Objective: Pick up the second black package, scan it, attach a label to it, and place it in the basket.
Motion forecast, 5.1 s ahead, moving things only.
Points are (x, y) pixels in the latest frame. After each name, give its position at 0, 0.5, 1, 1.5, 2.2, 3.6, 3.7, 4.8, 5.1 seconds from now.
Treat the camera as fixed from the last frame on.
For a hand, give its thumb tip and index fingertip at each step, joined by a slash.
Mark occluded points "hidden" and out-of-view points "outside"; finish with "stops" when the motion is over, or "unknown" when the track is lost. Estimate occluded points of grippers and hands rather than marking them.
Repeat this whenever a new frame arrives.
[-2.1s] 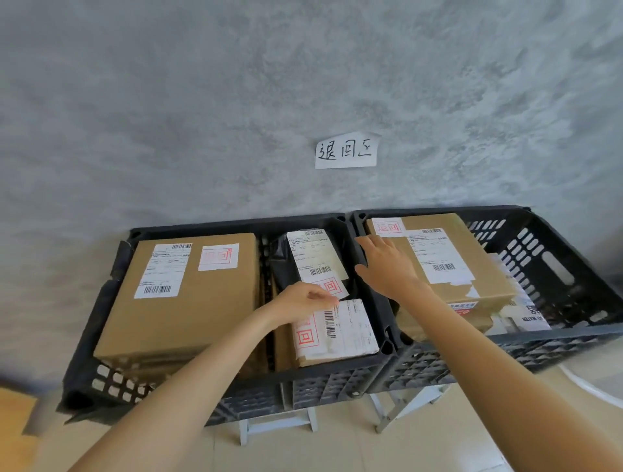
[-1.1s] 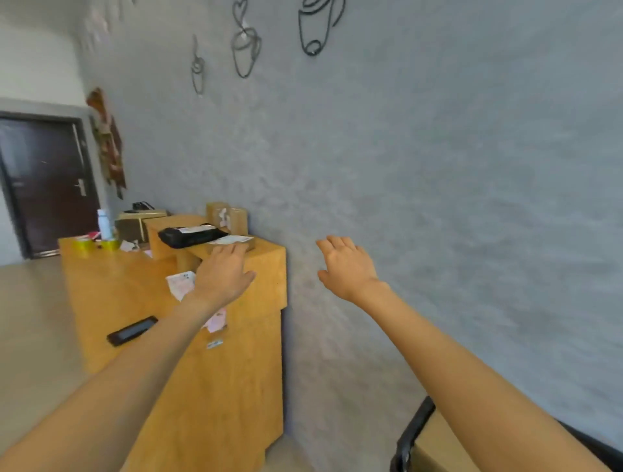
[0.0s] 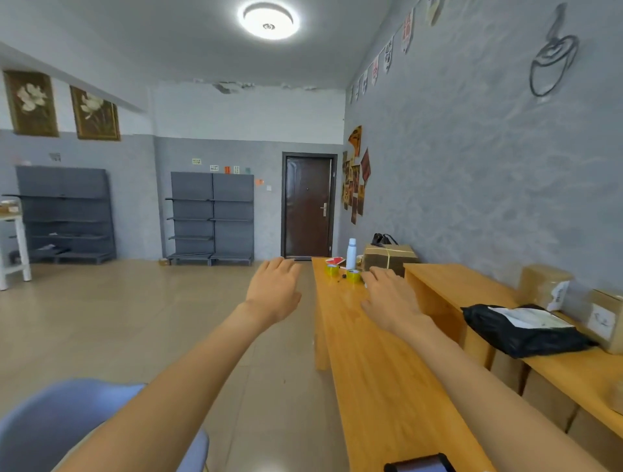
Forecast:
black plastic package: (526, 329) (526, 329) (526, 329) (526, 329) (519, 337) (418, 392) (417, 392) (411, 377) (410, 380)
black handheld scanner: (419, 465) hidden hidden hidden hidden (422, 468) (422, 471) (382, 412) (380, 413)
left hand: (300, 287)/(299, 263) (321, 262)/(324, 249) (432, 280)/(437, 269) (497, 293)/(487, 310) (507, 319)/(510, 320) (424, 374)/(430, 378) (425, 374)/(429, 378) (417, 357)/(424, 365) (416, 360)/(423, 369)
right hand: (362, 293)/(361, 271) (368, 271)/(373, 258) (480, 290)/(494, 279) (537, 316)/(559, 307) (540, 333)/(564, 327) (420, 447)/outside (420, 451)/outside (374, 398)/(402, 412) (372, 399)/(402, 411)

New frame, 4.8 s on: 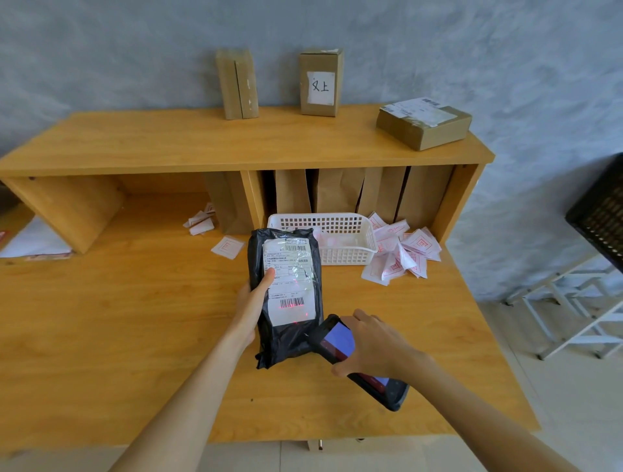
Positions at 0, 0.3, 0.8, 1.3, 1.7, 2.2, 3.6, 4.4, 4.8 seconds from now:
black plastic package: (288, 294) (290, 297) (300, 302) (310, 312) (324, 331) (334, 341) (335, 348) stops
black handheld scanner: (356, 361) (364, 366) (393, 377) (410, 394) (415, 382) (407, 358) (409, 349) stops
white label with red stamp: hidden hidden hidden hidden hidden hidden hidden (417, 255) (433, 247)
left hand: (275, 269)/(276, 267) (277, 272)/(277, 271) (288, 276)/(281, 276) (297, 285)/(290, 284) (311, 301)/(312, 307) (316, 307)/(312, 320) (359, 274)/(361, 279) (406, 265)/(403, 262) (397, 264)/(404, 263)
right hand: (329, 368)/(343, 330) (335, 371)/(347, 330) (361, 382)/(369, 334) (379, 399)/(384, 347) (380, 376)/(404, 337) (380, 345)/(414, 327) (433, 246)/(429, 253) (436, 254)/(431, 258) (451, 244)/(448, 243)

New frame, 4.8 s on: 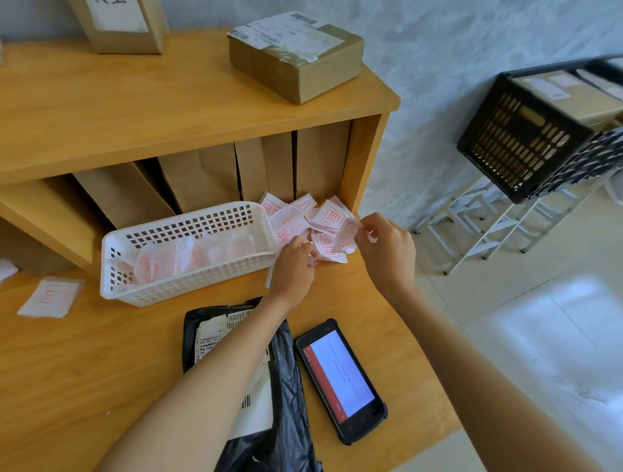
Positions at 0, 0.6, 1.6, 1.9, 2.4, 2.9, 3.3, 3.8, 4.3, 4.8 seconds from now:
white label with red stamp: (346, 235) (313, 251) (270, 293) (258, 284) (278, 283) (256, 291) (242, 333) (228, 419) (235, 457) (236, 470)
translucent label backing paper: hidden hidden hidden (249, 265) (191, 242) (192, 249) hidden hidden hidden hidden
left hand: (308, 259)/(316, 255) (304, 240)/(306, 239) (266, 262)/(269, 265) (244, 253)/(248, 256) (164, 240)/(180, 237) (171, 237)/(161, 222) (237, 325)/(232, 313) (197, 399)/(202, 411) (207, 438)/(206, 461) (204, 456)/(204, 468)
right hand: (366, 229)/(362, 226) (316, 254)/(312, 228) (273, 271)/(270, 265) (274, 272)/(273, 272) (287, 268)/(287, 267) (274, 267)/(268, 268) (252, 307)/(245, 309) (253, 400)/(261, 375) (260, 429)/(270, 408) (256, 443)/(271, 427)

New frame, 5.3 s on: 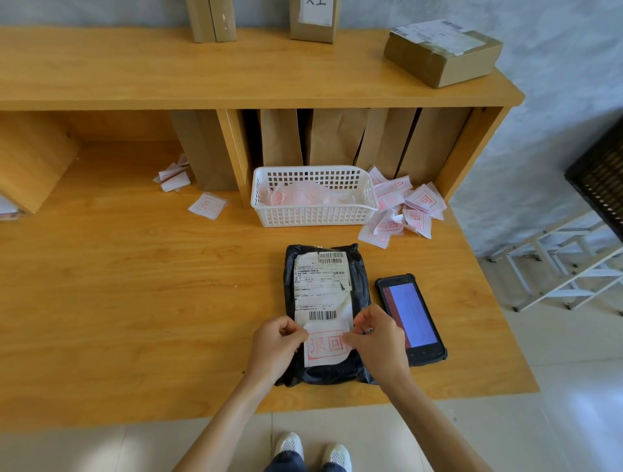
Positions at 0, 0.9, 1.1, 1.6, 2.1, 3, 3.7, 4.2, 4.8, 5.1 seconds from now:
black plastic package: (326, 311) (326, 311) (326, 311) (326, 311) (326, 311) (326, 311) (329, 318) (348, 275) outside outside
white label with red stamp: (326, 345) (329, 347) (329, 348) (328, 347) (328, 351) (329, 352) (328, 348) (340, 302) outside outside
left hand: (303, 331)/(299, 341) (320, 358)/(302, 340) (314, 361)/(302, 340) (305, 320)/(293, 334) (322, 353)/(323, 314) (310, 361)/(316, 322) (318, 303)/(307, 297) (339, 253)/(327, 239) outside outside
right hand: (344, 334)/(355, 325) (342, 363)/(347, 342) (347, 364)/(352, 344) (349, 359)/(352, 343) (330, 362)/(334, 325) (362, 361)/(353, 325) (415, 252)/(422, 223) (491, 210)/(511, 178) outside outside

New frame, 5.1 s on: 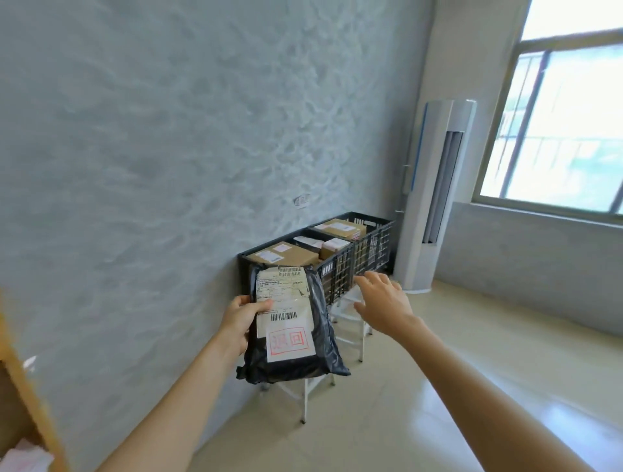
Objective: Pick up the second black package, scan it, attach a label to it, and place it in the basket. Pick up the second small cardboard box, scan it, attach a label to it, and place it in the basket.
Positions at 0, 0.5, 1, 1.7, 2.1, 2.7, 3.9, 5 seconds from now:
black plastic package: (289, 322) (351, 259) (375, 226) (377, 203) (368, 206) (363, 226) (366, 225) hidden
white label with red stamp: (289, 342) (352, 267) (376, 230) (379, 206) (370, 208) (366, 228) (369, 227) hidden
left hand: (275, 307)/(262, 300) (342, 249)/(337, 248) (368, 216)/(365, 218) (371, 200)/(370, 200) (362, 204)/(360, 206) (354, 227)/(350, 230) (346, 209)/(340, 209) (340, 216)/(331, 205)
right hand: (354, 299)/(355, 275) (398, 251)/(400, 235) (411, 218)/(414, 208) (401, 191)/(400, 186) (385, 186)/(383, 181) (365, 196)/(361, 192) (354, 199)/(348, 194) (324, 207)/(312, 195)

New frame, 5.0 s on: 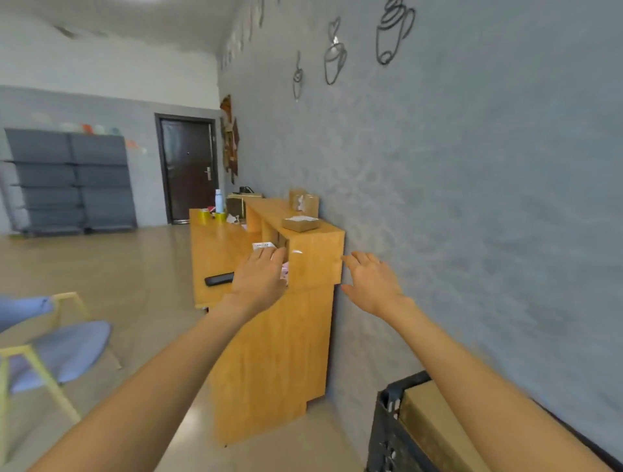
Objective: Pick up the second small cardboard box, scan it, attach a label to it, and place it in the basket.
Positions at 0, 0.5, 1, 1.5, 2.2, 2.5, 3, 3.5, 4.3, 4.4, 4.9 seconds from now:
small taped cardboard box with torn barcode label: (297, 199) (297, 199) (297, 199) (297, 199) (297, 199) (297, 199) (296, 202) (282, 193) (235, 228) (233, 239) (233, 252)
left hand: (284, 275)/(283, 249) (190, 225)/(187, 207) (138, 210)/(136, 197) (171, 204)/(173, 196) (259, 194)/(264, 188) (283, 189)/(287, 188) (301, 192)/(303, 187) (281, 185)/(287, 184) (233, 219)/(238, 218) (231, 229)/(236, 228) (229, 244)/(236, 240)
right hand: (343, 282)/(344, 253) (235, 222)/(235, 207) (179, 211)/(181, 201) (200, 203)/(204, 193) (267, 205)/(275, 199) (282, 202)/(289, 197) (288, 203)/(294, 200) (277, 197)/(283, 193) (238, 237)/(246, 234) (232, 248)/(243, 247) (224, 272)/(233, 276)

